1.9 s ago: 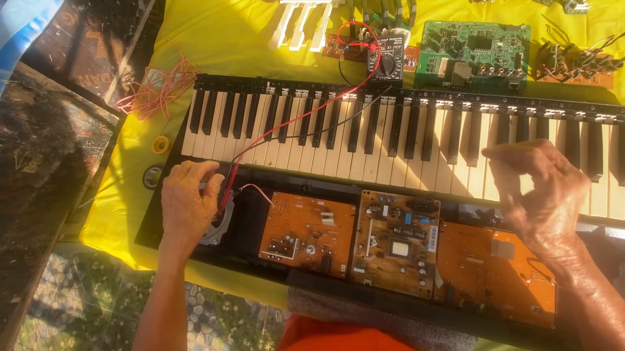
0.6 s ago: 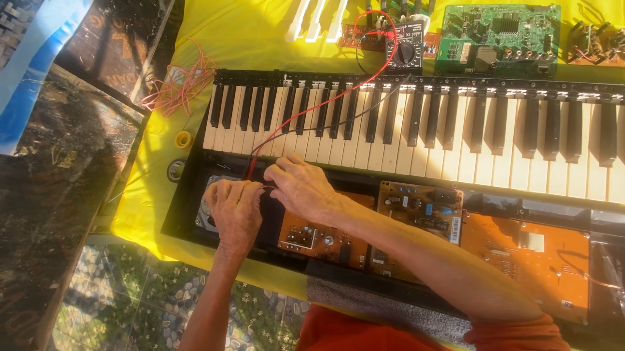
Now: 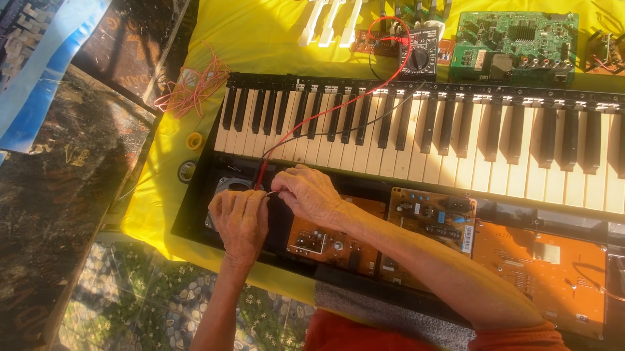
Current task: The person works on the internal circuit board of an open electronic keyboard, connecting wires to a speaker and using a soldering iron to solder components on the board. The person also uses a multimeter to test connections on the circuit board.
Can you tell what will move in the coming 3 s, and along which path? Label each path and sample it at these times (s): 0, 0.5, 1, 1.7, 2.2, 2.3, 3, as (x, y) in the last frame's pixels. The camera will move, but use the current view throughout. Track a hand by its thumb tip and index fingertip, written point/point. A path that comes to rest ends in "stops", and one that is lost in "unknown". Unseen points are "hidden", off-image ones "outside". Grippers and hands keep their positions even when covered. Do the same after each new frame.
left hand: (267, 196)/(265, 194) (263, 197)/(263, 198) (260, 198)/(261, 196) (261, 198)/(260, 198) (262, 200)/(259, 197) (258, 199)/(257, 190) (250, 211)/(240, 200)
right hand: (278, 195)/(280, 193) (268, 193)/(277, 196) (270, 196)/(275, 195) (269, 199)/(269, 201) (270, 193)/(271, 196) (279, 179)/(276, 184) (300, 198)/(301, 199)

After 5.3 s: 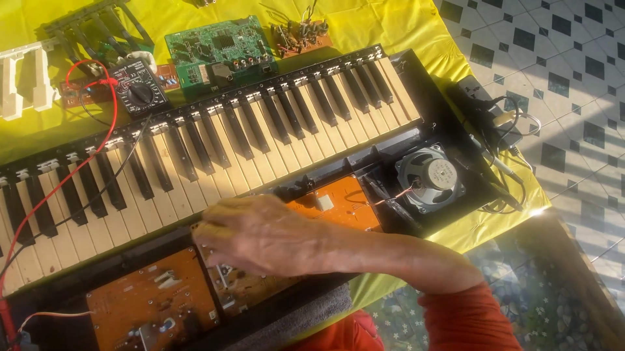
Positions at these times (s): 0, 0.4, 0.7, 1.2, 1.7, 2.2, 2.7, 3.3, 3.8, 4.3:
yellow translucent screwdriver: (398, 210) (398, 210) (398, 210) (393, 180) (403, 193) (437, 214) (367, 144) (292, 138) (279, 160) (157, 255)
right hand: (203, 256)/(207, 243) (406, 197)/(405, 186) (377, 208)/(377, 201) (375, 200)/(378, 196) (405, 216)/(413, 213) (436, 230)/(441, 223) (343, 180)/(344, 169) (307, 153)/(305, 162) (295, 159)/(298, 163) (235, 220)/(234, 207)

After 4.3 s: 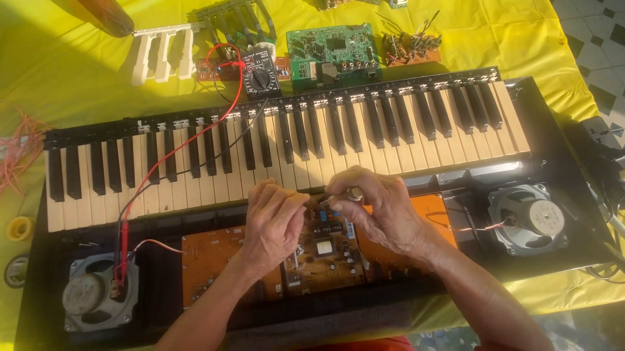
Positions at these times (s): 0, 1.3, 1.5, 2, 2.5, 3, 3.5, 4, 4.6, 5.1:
yellow translucent screwdriver: (344, 196) (256, 216) (269, 208) (271, 224) (282, 218) (294, 210) (288, 216) hidden hidden hidden
left hand: (301, 203)/(307, 202) (282, 222)/(285, 213) (290, 218)/(295, 208) (298, 221)/(291, 223) (297, 217)/(298, 220) (292, 216)/(298, 213) (287, 217)/(293, 219) (287, 223)/(280, 229) (292, 234)/(296, 221) (294, 219)/(289, 226)
right hand: (331, 200)/(332, 189) (265, 216)/(263, 203) (274, 208)/(274, 195) (288, 225)/(280, 220) (282, 223)/(280, 215) (300, 218)/(297, 216) (298, 225)/(290, 223) (292, 221)/(290, 221) (294, 227)/(273, 211) (301, 234)/(284, 228)

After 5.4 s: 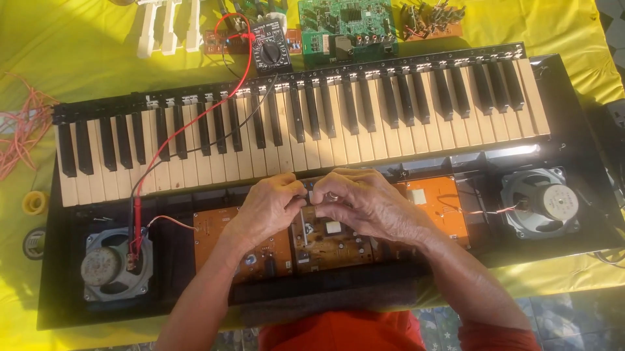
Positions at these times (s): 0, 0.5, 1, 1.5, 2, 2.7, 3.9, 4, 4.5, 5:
yellow translucent screwdriver: hidden (332, 210) (371, 248) (350, 244) (350, 244) (358, 256) (354, 241) (355, 241) (354, 239) (357, 228)
right hand: (319, 211)/(315, 204) (322, 224)/(321, 216) (364, 259)/(366, 244) (337, 250)/(342, 241) (340, 249)/(350, 244) (342, 255)/(354, 254) (342, 242)/(353, 241) (343, 242)/(354, 241) (344, 239)/(353, 239) (351, 233)/(363, 231)

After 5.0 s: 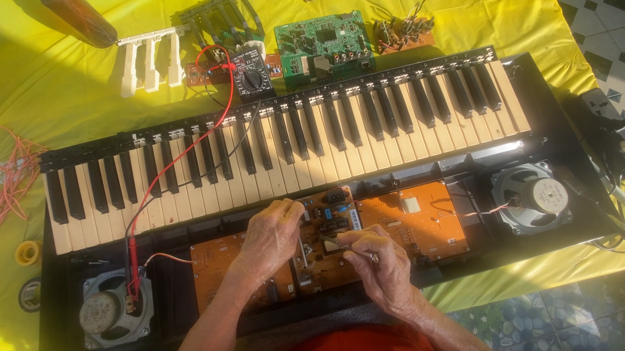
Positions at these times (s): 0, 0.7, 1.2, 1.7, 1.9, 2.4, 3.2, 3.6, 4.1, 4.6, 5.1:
yellow translucent screwdriver: (352, 248) (359, 245) (356, 246) (336, 255) (318, 260) (305, 262) (307, 260) (307, 260) (342, 249) (624, 259) (612, 242)
right hand: (346, 253)/(357, 250) (359, 248)/(369, 245) (353, 250)/(364, 246) (320, 260)/(326, 248) (306, 264)/(311, 255) (294, 262)/(301, 260) (297, 265)/(300, 261) (298, 266)/(301, 259) (325, 256)/(332, 249) outside outside

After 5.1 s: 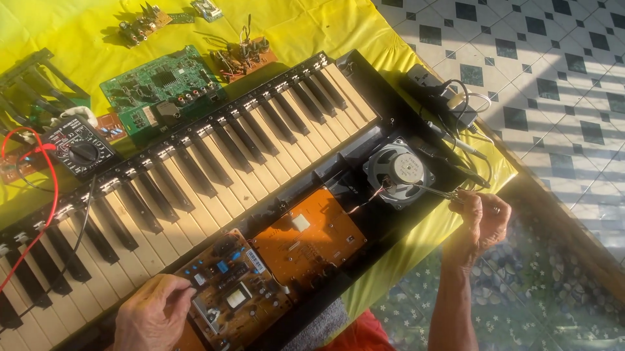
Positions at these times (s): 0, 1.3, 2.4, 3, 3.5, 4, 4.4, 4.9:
gray-handled soldering iron: (469, 149) (469, 149) (488, 151) (510, 146) (558, 135) (250, 249) (239, 257) (219, 280)
left hand: (189, 289)/(186, 293) (192, 287)/(189, 291) (190, 288)/(187, 293) (188, 287)/(185, 293) (189, 291)/(185, 291) (196, 288)/(192, 290) (196, 287)/(193, 288) (204, 287)/(201, 272)
right hand: (476, 196)/(479, 195) (454, 192)/(461, 178) (504, 165)/(493, 164) unknown

